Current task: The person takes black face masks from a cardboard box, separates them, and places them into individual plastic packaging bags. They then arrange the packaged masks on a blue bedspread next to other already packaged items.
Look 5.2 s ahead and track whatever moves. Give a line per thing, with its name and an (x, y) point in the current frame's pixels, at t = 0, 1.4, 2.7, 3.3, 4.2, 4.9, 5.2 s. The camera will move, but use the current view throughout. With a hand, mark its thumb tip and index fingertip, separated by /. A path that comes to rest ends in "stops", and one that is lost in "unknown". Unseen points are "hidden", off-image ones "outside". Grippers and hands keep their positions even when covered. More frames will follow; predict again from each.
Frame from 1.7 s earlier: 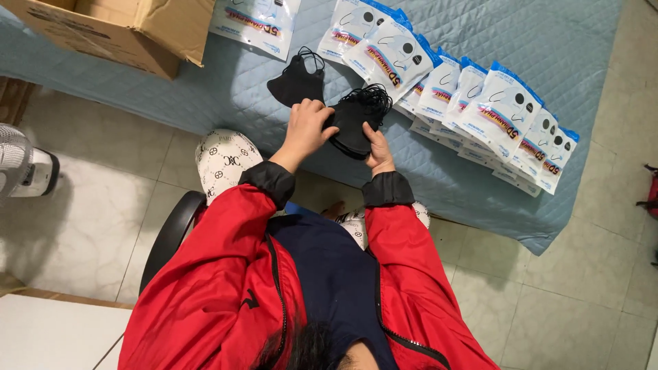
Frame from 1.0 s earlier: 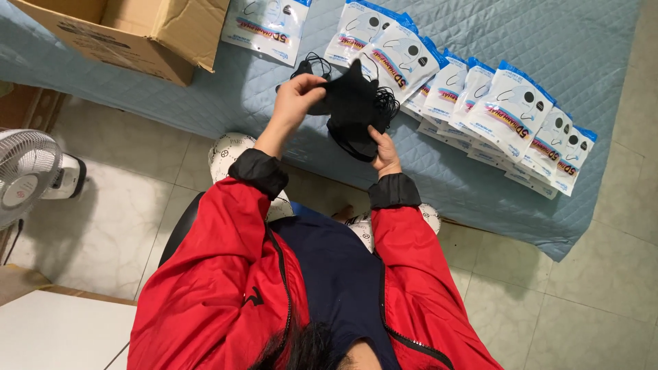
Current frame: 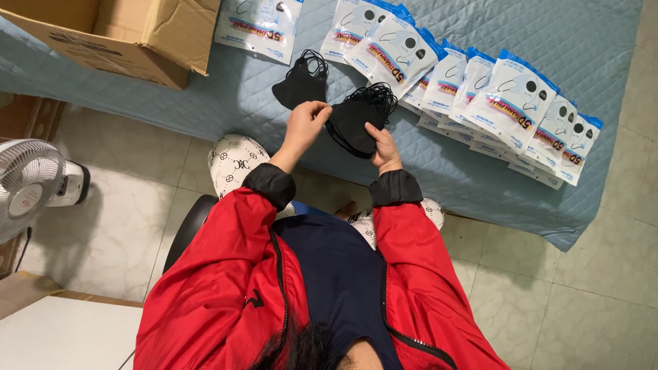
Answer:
black face mask: (356, 119) (307, 83) (300, 83) (300, 83) hidden hidden hidden
black face mask: hidden hidden (357, 120) (359, 109) (308, 89) (303, 84) (303, 84)
left hand: (331, 109)/(330, 109) (287, 86)/(281, 81) (337, 121)/(332, 101) (342, 101)/(342, 93) (294, 90)/(280, 71) (342, 122)/(333, 101) (340, 120)/(336, 116)

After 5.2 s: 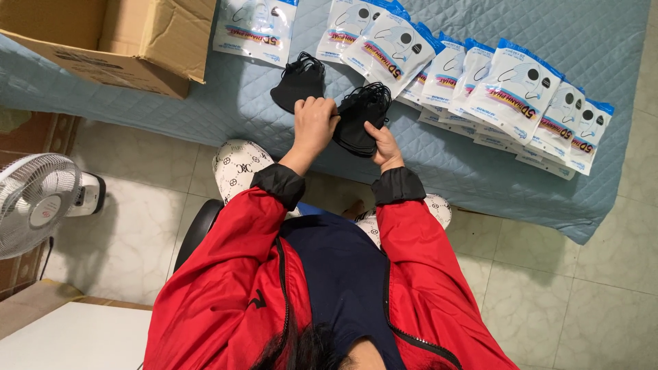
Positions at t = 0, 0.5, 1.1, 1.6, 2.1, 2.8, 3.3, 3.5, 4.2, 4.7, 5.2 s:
black face mask: (358, 117) (312, 82) (305, 90) (300, 86) hidden hidden hidden hidden hidden hidden hidden
black face mask: hidden hidden hidden (355, 121) (336, 88) (305, 89) (300, 86) (300, 86) hidden hidden hidden
black face mask: hidden hidden hidden hidden hidden hidden hidden (354, 121) (323, 81) (307, 89) (301, 85)
left hand: (336, 118)/(332, 114) (290, 84)/(288, 75) (292, 95)/(284, 82) (336, 123)/(325, 110) (311, 91)/(312, 82) (283, 96)/(275, 80) (326, 117)/(319, 107) (335, 124)/(327, 112) (298, 84)/(294, 74) (289, 97)/(283, 86) (341, 123)/(330, 104)

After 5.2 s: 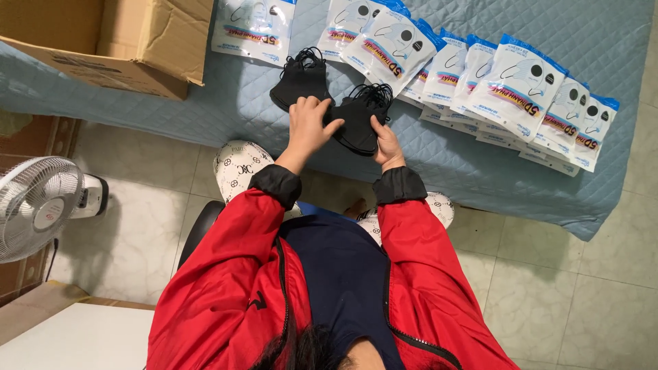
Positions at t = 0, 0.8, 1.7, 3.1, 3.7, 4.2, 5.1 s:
black face mask: hidden (357, 114) (358, 114) (298, 79) (298, 79) hidden hidden
black face mask: hidden hidden hidden hidden (358, 106) (308, 86) (303, 81)
left hand: (340, 121)/(329, 102) (337, 111)/(339, 109) (337, 115)/(333, 112) (333, 106)/(320, 92) (336, 104)/(334, 99) (287, 92)/(283, 83) (333, 124)/(328, 113)

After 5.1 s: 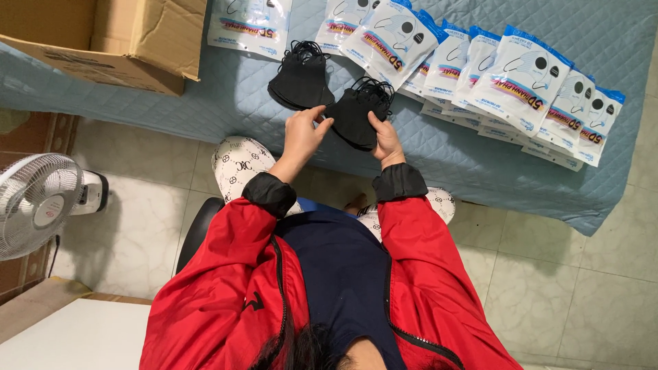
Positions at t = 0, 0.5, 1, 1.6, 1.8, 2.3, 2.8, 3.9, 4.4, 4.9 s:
black face mask: (353, 115) (353, 93) (304, 80) (299, 79) (299, 79) (299, 79) (299, 79) hidden hidden hidden
black face mask: hidden hidden hidden (357, 116) (357, 115) (356, 115) (360, 103) (300, 79) (300, 79) hidden
black face mask: hidden hidden hidden hidden hidden hidden hidden (357, 115) (359, 109) (302, 78)
left hand: (331, 119)/(325, 108) (325, 92)/(326, 84) (281, 87)/(276, 74) (329, 115)/(332, 110) (332, 115)/(331, 110) (334, 116)/(332, 104) (338, 104)/(335, 100) (337, 116)/(333, 117) (340, 112)/(336, 108) (278, 88)/(273, 87)

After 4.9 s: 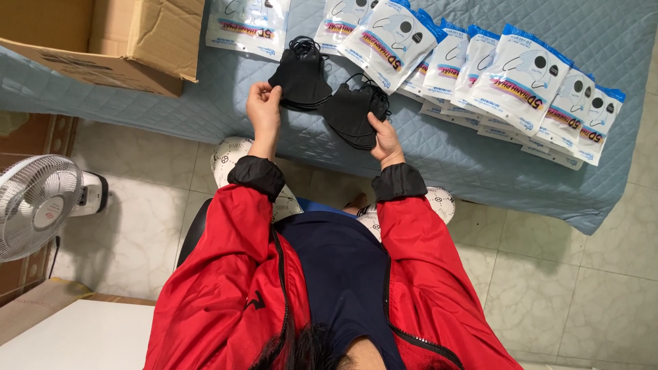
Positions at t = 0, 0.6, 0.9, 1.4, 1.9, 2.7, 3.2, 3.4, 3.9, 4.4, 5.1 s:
black face mask: hidden (348, 109) (346, 98) (301, 78) (300, 79) hidden hidden hidden hidden hidden hidden
black face mask: hidden hidden hidden hidden (356, 117) (305, 75) (300, 75) (300, 75) (300, 75) hidden hidden
black face mask: hidden hidden hidden hidden hidden hidden (355, 117) (356, 116) (350, 98) (307, 77) (304, 77)
left hand: (277, 88)/(272, 87) (329, 112)/(321, 108) (322, 95)/(320, 90) (275, 85)/(263, 75) (335, 119)/(328, 106) (287, 91)/(275, 77) (338, 117)/(334, 116) (341, 112)/(335, 112) (333, 93)/(330, 88) (288, 88)/(276, 80) (336, 115)/(332, 114)

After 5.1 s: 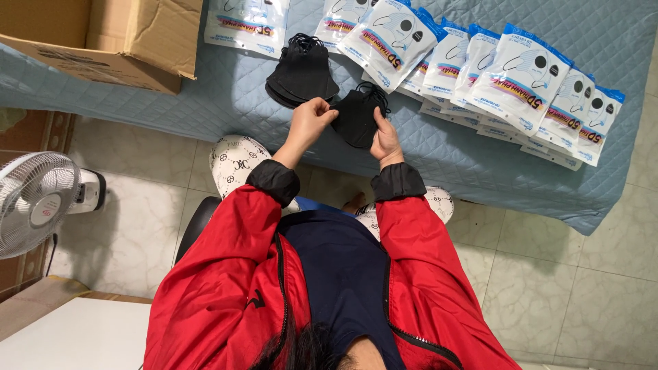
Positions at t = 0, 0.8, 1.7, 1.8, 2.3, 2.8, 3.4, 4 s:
black face mask: (356, 114) (304, 72) (300, 66) hidden hidden hidden hidden hidden
black face mask: hidden hidden (352, 95) (335, 69) (307, 73) (302, 73) hidden hidden
black face mask: hidden hidden hidden hidden hidden (357, 118) (348, 86) (307, 70)
left hand: (335, 113)/(331, 112) (285, 83)/(275, 74) (328, 93)/(327, 86) (308, 74)/(305, 67) (283, 80)/(276, 69) (341, 114)/(336, 96) (322, 81)/(321, 77) (329, 100)/(322, 86)

